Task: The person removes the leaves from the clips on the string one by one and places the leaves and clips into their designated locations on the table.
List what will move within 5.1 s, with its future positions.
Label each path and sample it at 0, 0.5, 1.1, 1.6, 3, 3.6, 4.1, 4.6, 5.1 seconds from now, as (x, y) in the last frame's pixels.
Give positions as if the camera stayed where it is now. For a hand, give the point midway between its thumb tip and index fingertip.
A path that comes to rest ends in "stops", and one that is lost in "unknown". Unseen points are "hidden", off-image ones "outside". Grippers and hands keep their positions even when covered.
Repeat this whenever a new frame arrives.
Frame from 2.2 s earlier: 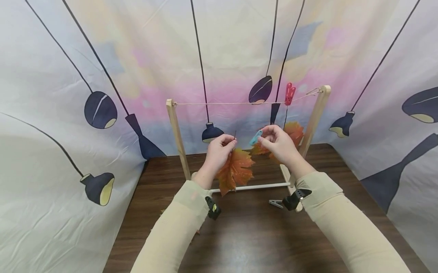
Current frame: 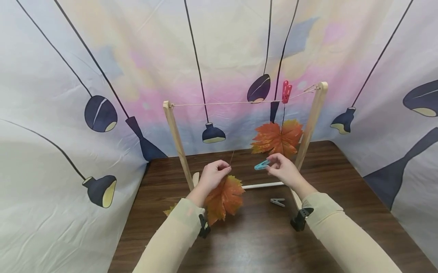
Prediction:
orange maple leaf: (224, 198) (219, 201) (209, 206) (201, 211) (192, 218) stops
blue clothespin: (262, 165) (262, 169) (259, 173) (259, 180) (261, 195) (262, 198) stops
left hand: (225, 169) (220, 172) (210, 175) (205, 181) (196, 198) (196, 204) (197, 203) (197, 204) (197, 199)
right hand: (261, 164) (262, 168) (260, 173) (260, 180) (260, 196) (261, 199) stops

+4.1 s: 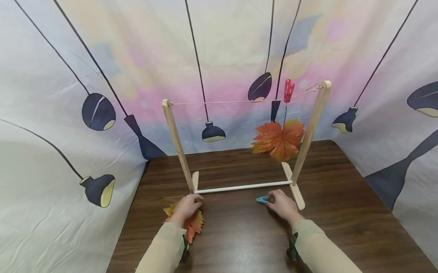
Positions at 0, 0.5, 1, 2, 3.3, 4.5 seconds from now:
left hand: (197, 203) (196, 203) (196, 199) (203, 190) (211, 173) (214, 162)
right hand: (263, 202) (263, 203) (263, 200) (270, 189) (266, 171) (269, 159)

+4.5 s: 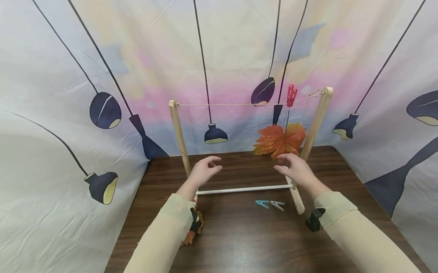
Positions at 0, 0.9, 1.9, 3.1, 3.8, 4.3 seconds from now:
left hand: (216, 163) (223, 156) (233, 150) (247, 141) (257, 137) (265, 135)
right hand: (270, 162) (279, 146) (286, 128) (292, 104) (294, 95) (291, 89)

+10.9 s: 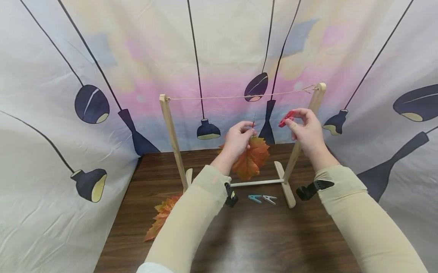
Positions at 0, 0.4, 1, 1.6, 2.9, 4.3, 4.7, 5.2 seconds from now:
orange maple leaf: (248, 157) (244, 161) (236, 166) (226, 169) (217, 178) (200, 194) (194, 199) (187, 203)
red clothespin: (286, 119) (284, 124) (282, 134) (278, 142) (271, 151) (256, 170) (253, 173) (252, 178)
left hand: (250, 127) (245, 130) (241, 136) (233, 142) (223, 149) (207, 167) (201, 172) (196, 175)
right hand: (284, 116) (281, 121) (278, 129) (274, 139) (270, 151) (254, 169) (252, 174) (250, 179)

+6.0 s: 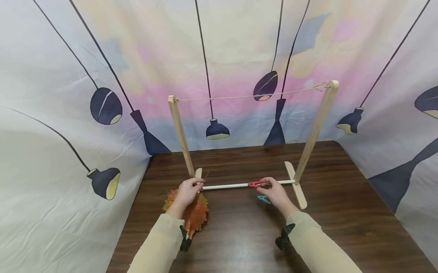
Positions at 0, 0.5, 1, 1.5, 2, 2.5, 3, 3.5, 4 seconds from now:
orange maple leaf: (190, 209) (185, 212) (182, 211) (181, 212) (182, 214) stops
red clothespin: (256, 184) (253, 189) (252, 191) (250, 192) (251, 193) (252, 194) stops
left hand: (198, 183) (193, 183) (191, 183) (190, 191) (192, 201) stops
right hand: (254, 186) (252, 190) (249, 193) (248, 194) (248, 194) (249, 195) (249, 197) (251, 199) (253, 197)

